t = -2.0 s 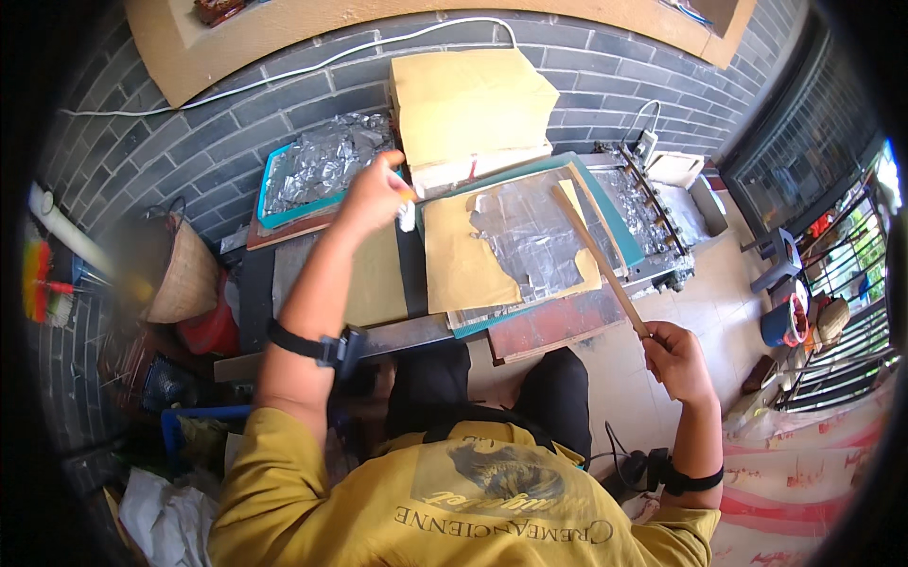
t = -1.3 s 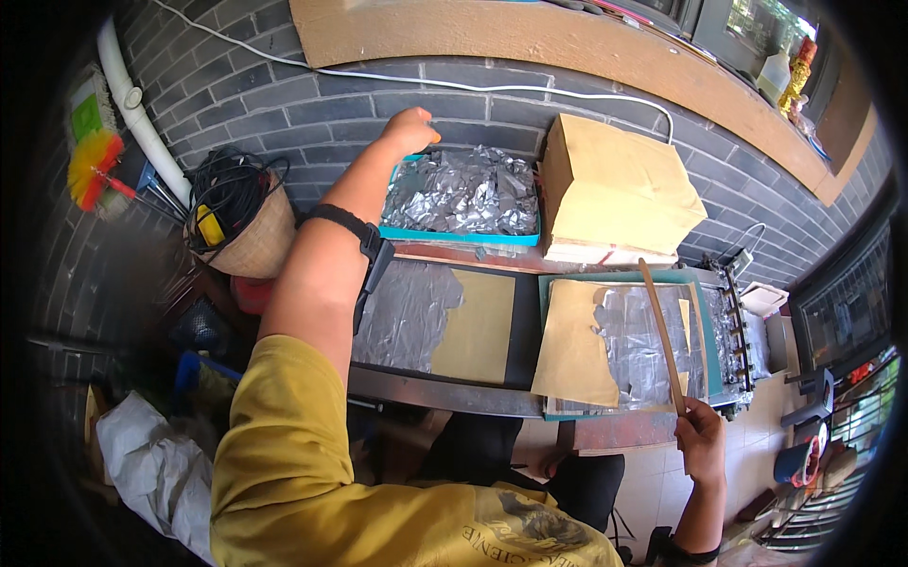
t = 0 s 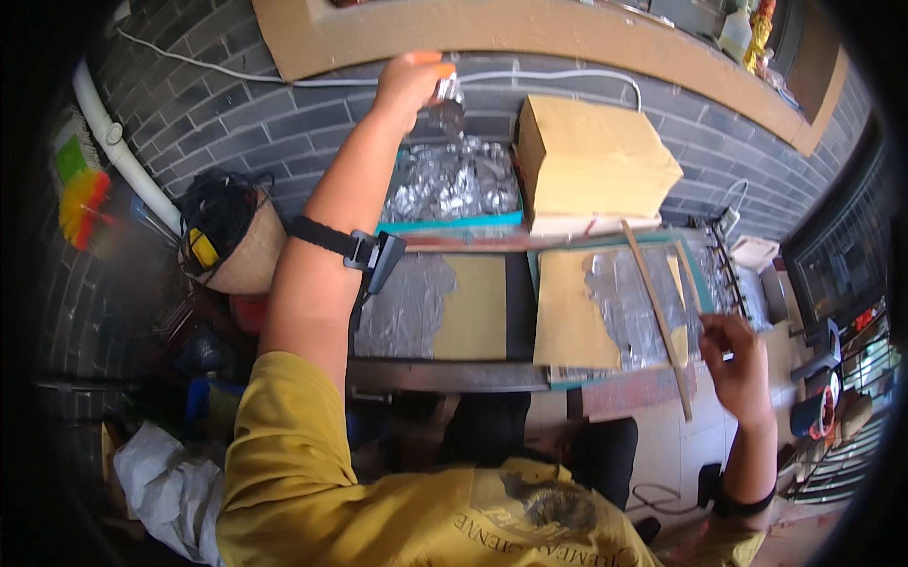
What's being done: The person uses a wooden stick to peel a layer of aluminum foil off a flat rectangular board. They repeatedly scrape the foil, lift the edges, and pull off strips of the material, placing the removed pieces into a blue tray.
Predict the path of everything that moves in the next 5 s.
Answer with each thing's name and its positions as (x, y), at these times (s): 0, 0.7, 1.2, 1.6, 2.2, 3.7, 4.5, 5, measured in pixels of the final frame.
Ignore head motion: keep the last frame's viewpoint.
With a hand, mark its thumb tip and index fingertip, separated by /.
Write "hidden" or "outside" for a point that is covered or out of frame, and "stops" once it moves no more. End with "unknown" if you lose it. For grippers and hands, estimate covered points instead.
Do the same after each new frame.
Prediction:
long crinkled foil strip: (450, 111) (604, 231) (607, 295) (600, 329) (577, 319) (532, 261) (674, 244) (587, 252)
left hand: (455, 68)/(443, 59) (581, 213)/(569, 179) (535, 243)/(555, 229) (600, 290)/(589, 231) (578, 302)/(569, 224) (532, 208)/(521, 175) (654, 184)/(667, 175) (542, 221)/(539, 210)
right hand: (704, 343)/(705, 324) (650, 235)/(623, 231) (614, 331)/(611, 308) (615, 317)/(619, 306) (617, 297)/(625, 247) (597, 287)/(603, 268) (697, 363)/(687, 388) (684, 385)/(675, 392)

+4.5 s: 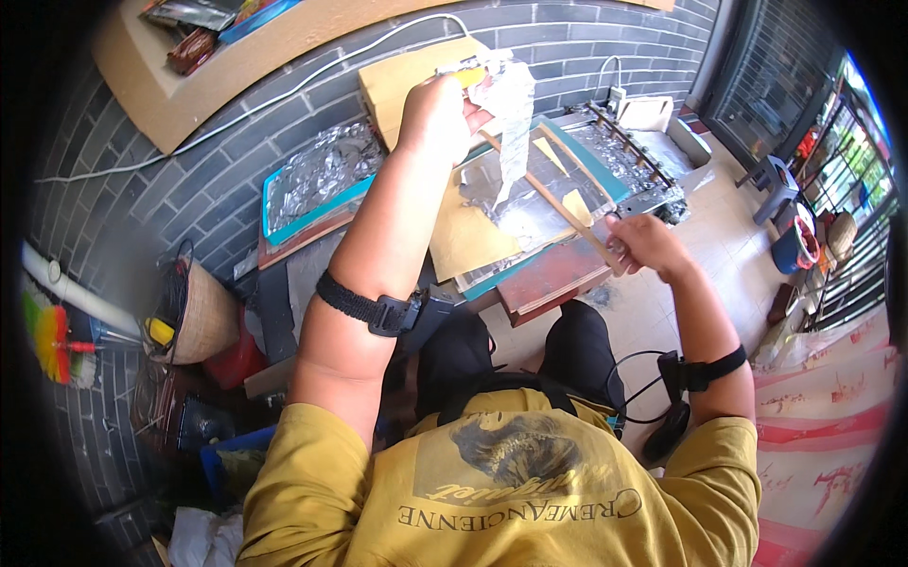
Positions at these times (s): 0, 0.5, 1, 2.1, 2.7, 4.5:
long flat wooden stick: (553, 201) (540, 181) (534, 203) (489, 242) stops
long crinkled foil strip: (512, 120) (453, 172) (425, 222) (431, 208) (465, 208) (444, 276)
left hand: (462, 80)/(477, 69) (399, 163)/(396, 156) (375, 219)/(369, 213) (412, 200)/(388, 176) (434, 184)/(420, 158) (445, 222)/(426, 196)
right hand: (606, 220)/(613, 249) (602, 245)/(596, 255) (532, 293)/(529, 300) (520, 285)/(524, 306) (510, 288)/(511, 305) (518, 282)/(525, 301)

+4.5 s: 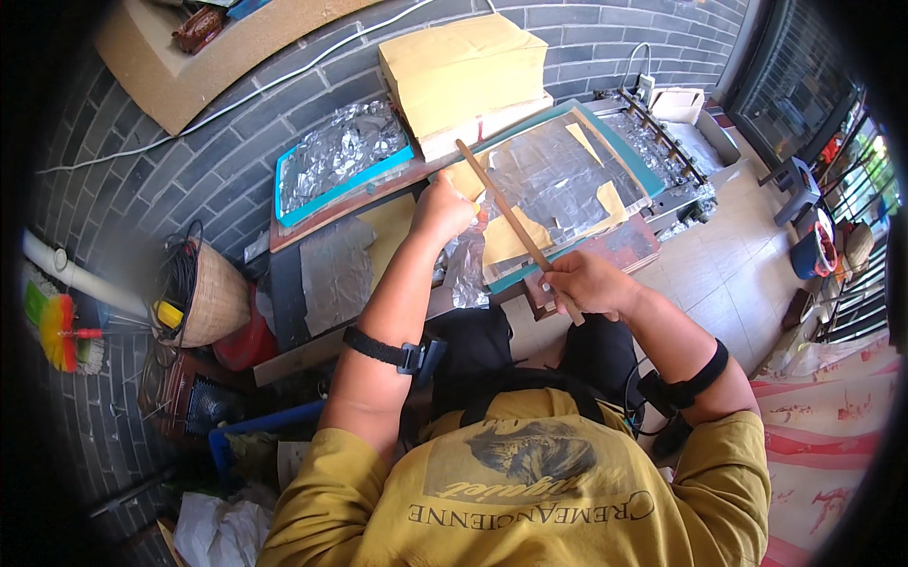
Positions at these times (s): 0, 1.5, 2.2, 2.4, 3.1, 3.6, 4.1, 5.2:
long flat wooden stick: (516, 227) (531, 201) (526, 216) (525, 232) (531, 236) (516, 240) (506, 236) (507, 245)
long crinkled foil strip: (465, 262) (468, 248) (433, 222) (440, 229) (428, 217) (428, 211) (446, 202) (414, 232)
left hand: (469, 205)/(449, 177) (457, 314)/(466, 293) (382, 220)/(391, 219) (396, 218)/(404, 216) (387, 215)/(366, 203) (398, 205)/(374, 185) (429, 201)/(404, 166) (408, 211)/(398, 132)
right hand: (546, 275)/(552, 296) (558, 278)/(565, 292) (556, 288)/(563, 304) (559, 293)/(564, 308) (562, 290)/(570, 307) (544, 291)/(546, 310) (531, 291)/(532, 307) (391, 194)/(394, 186)

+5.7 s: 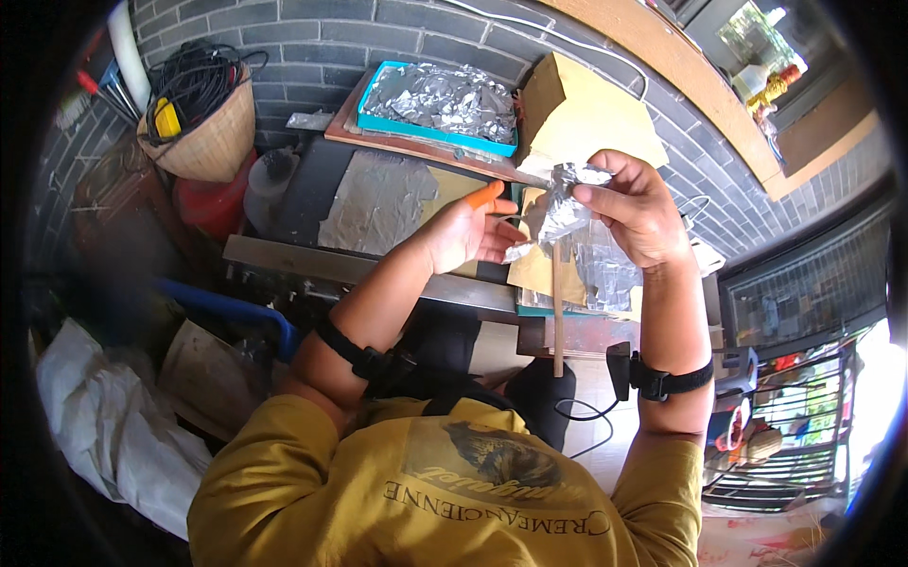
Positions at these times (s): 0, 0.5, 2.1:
long crinkled foil strip: (559, 210) (559, 241) (512, 222)
left hand: (497, 180)/(521, 208) (497, 197)/(529, 206) (456, 169)/(476, 170)
right hand: (582, 196)/(584, 180) (592, 223)/(595, 204) (527, 174)/(526, 176)

